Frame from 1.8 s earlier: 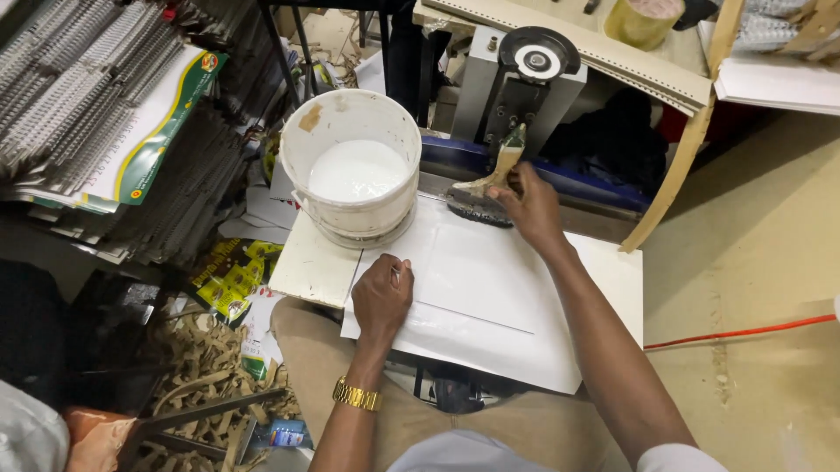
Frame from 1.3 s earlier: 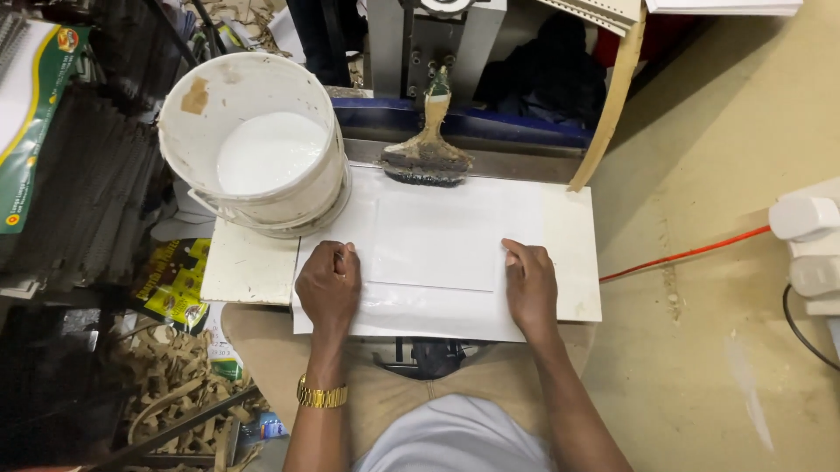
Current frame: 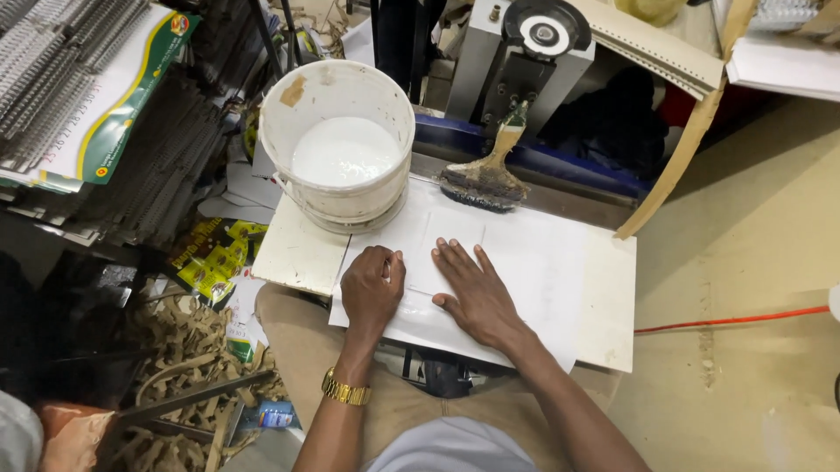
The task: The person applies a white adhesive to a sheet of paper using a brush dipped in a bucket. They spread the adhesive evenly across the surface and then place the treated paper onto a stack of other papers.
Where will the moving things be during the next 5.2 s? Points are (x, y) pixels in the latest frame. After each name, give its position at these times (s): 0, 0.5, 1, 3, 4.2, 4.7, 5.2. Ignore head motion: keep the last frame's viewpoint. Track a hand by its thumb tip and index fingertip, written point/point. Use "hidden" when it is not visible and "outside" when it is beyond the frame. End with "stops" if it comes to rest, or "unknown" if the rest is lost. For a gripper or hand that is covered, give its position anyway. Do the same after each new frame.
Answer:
wide glue brush with green-tipped wooden handle: (490, 170) (490, 170) (490, 170) (490, 170) (488, 169) (350, 91) (332, 86)
small white paper sheet: (448, 252) (445, 256) (434, 251) outside hidden hidden hidden
left hand: (395, 254)/(393, 265) (391, 257)/(389, 268) (379, 251)/(382, 272) (390, 286)/(383, 298) (390, 240)/(385, 271) (382, 242)/(387, 249) (371, 252)/(382, 241)
right hand: (426, 300)/(430, 256) (472, 244)/(498, 236) (432, 250)/(442, 230) outside (490, 186)/(489, 168) (347, 92)/(347, 72) (317, 73)/(322, 65)

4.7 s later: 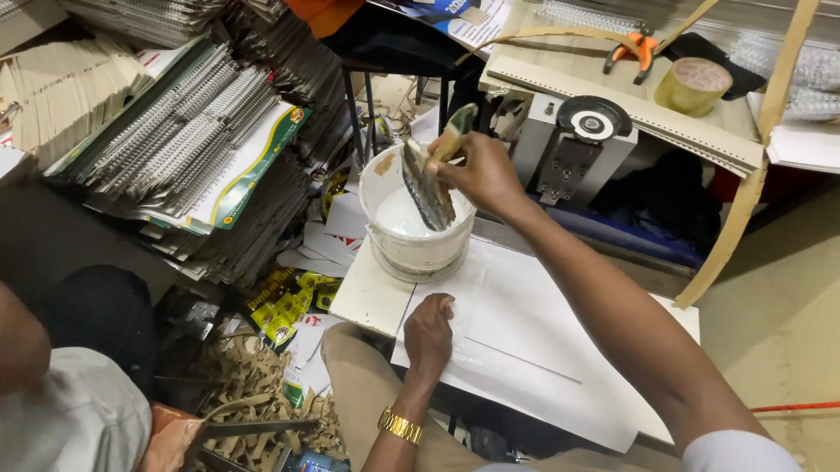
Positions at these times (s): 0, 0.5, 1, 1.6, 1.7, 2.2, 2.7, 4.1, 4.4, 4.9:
wide glue brush with green-tipped wooden handle: (433, 170) (421, 166) (486, 207) (563, 292) (543, 293) (529, 261) (651, 333) (528, 308) (487, 376) (515, 346)
left hand: (446, 297)/(450, 305) (436, 305)/(446, 296) (439, 305)/(447, 294) (474, 312)/(451, 296) (476, 318)/(451, 298) (478, 322)/(452, 306) (477, 324)/(453, 309) (443, 292)/(443, 299) (435, 293)/(441, 300) (447, 295)/(443, 301)
right hand: (434, 171)/(434, 156) (415, 157)/(419, 152) (482, 196)/(482, 188) (549, 293)/(557, 271) (535, 297)/(537, 276) (525, 257)/(533, 242) (645, 321)/(667, 332) (539, 319)/(532, 306) (496, 382)/(487, 372) (517, 359)/(515, 348)

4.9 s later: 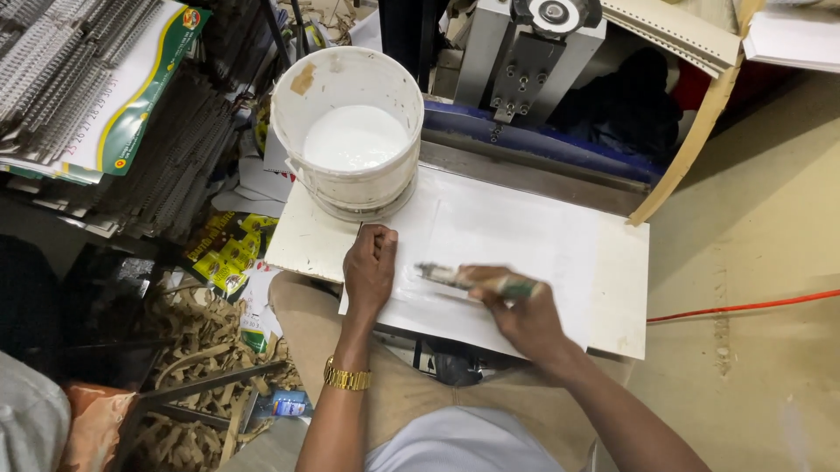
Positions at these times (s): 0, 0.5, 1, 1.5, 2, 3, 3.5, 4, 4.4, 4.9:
wide glue brush with green-tipped wooden handle: (466, 281) (489, 170) (588, 245) (608, 270) (475, 280) (500, 156) stops
small white paper sheet: (486, 246) (486, 246) (486, 246) (486, 246) (486, 246) (486, 246) (486, 246) (474, 244) (461, 239) (457, 241)
left hand: (391, 231)/(389, 238) (433, 259)/(404, 249) (432, 256)/(405, 250) (429, 255)/(406, 252) (412, 245)/(395, 242) (392, 229)/(391, 244) stops
right hand: (467, 294)/(466, 284) (482, 170)/(495, 156) (589, 233)/(609, 237) (609, 261)/(626, 258) (478, 292)/(470, 278) (562, 181)/(569, 172) (560, 273)/(551, 262) (527, 262)/(506, 240) (450, 277)/(443, 240) (487, 233)/(512, 215)

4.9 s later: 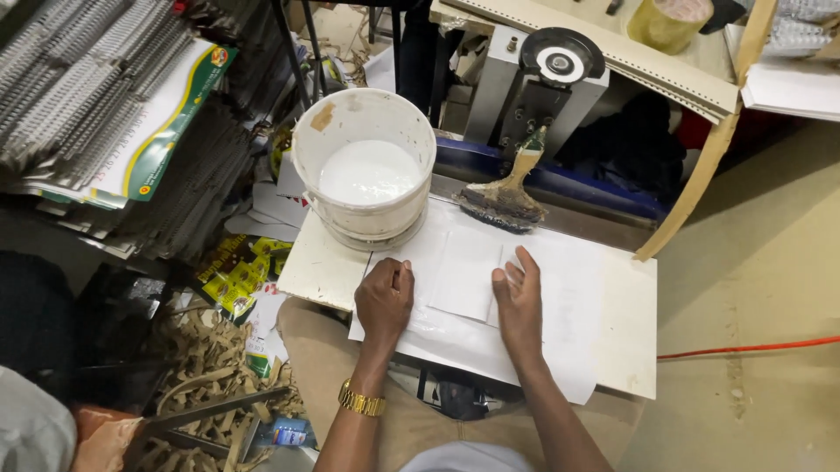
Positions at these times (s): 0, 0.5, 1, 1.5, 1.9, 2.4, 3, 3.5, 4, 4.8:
wide glue brush with green-tipped wooden handle: (509, 190) (509, 190) (509, 190) (509, 190) (509, 190) (509, 190) (509, 190) (497, 178) (447, 85) (324, 118)
small white paper sheet: (465, 274) (456, 266) (452, 264) (412, 284) (281, 247) outside outside hidden hidden hidden
left hand: (403, 264)/(403, 279) (402, 265)/(401, 279) (400, 266)/(401, 279) (388, 272)/(399, 286) (399, 288)/(395, 285) outside (393, 256)/(392, 267) (401, 255)/(397, 271) stops
right hand: (495, 270)/(519, 251) (449, 273)/(457, 253) (449, 280)/(448, 268) (398, 295)/(388, 284) (232, 247)/(242, 241) outside (365, 138)/(369, 135) (486, 185)/(505, 161) (438, 90)/(451, 68) (330, 126)/(333, 117)

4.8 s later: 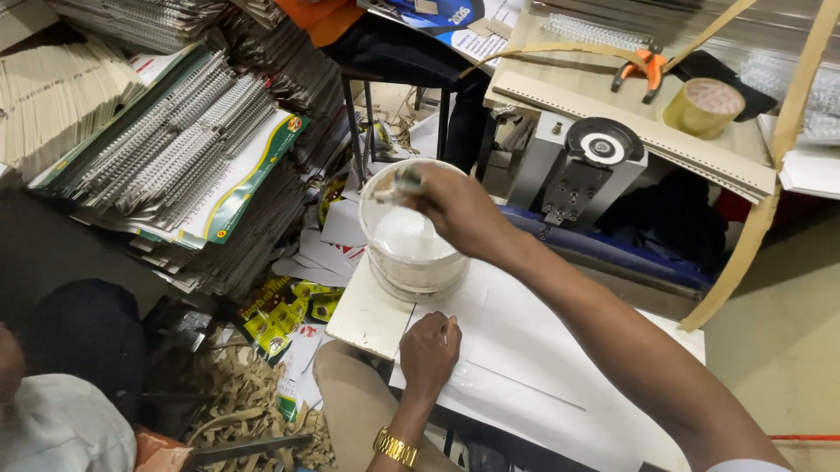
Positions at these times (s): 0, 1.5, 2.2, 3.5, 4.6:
wide glue brush with green-tipped wooden handle: (398, 191) (520, 305) (601, 354) (513, 354) (651, 349)
left hand: (450, 321)/(447, 335) (479, 346)/(452, 333) (480, 346)/(454, 336) (433, 310)/(440, 329) (481, 343)/(449, 324)
right hand: (408, 202)/(411, 194) (518, 308)/(525, 288) (602, 372)/(611, 360) (515, 380)/(509, 362) (645, 339)/(660, 340)

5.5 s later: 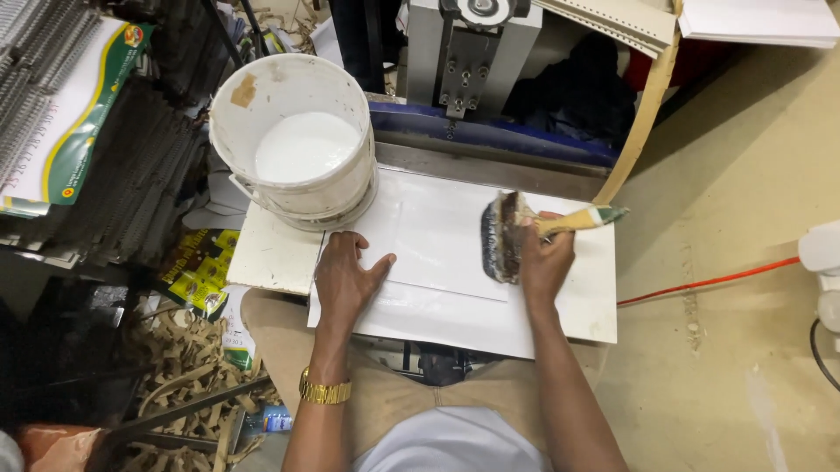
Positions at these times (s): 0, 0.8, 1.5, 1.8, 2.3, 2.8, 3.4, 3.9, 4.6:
wide glue brush with green-tipped wooden handle: (529, 231) (458, 154) stops
small white paper sheet: (449, 248) (449, 248) (449, 248) (448, 251) (418, 242) (422, 245) (412, 235) (407, 235) (419, 230)
left hand: (391, 257)/(363, 249) (373, 248)/(364, 259) (367, 250)/(363, 262) (367, 250)/(363, 262) (366, 249)/(361, 261) (366, 250)/(361, 262) (365, 251)/(361, 261) (364, 250)/(357, 261) (356, 255)/(351, 264)
right hand: (529, 220)/(543, 225) (463, 151)/(478, 138) (523, 272)/(517, 254) (522, 272)/(506, 244) (409, 273)/(405, 244) (439, 241)/(452, 221) (407, 234)/(421, 206) (399, 238)/(406, 207) (422, 231)/(406, 207)

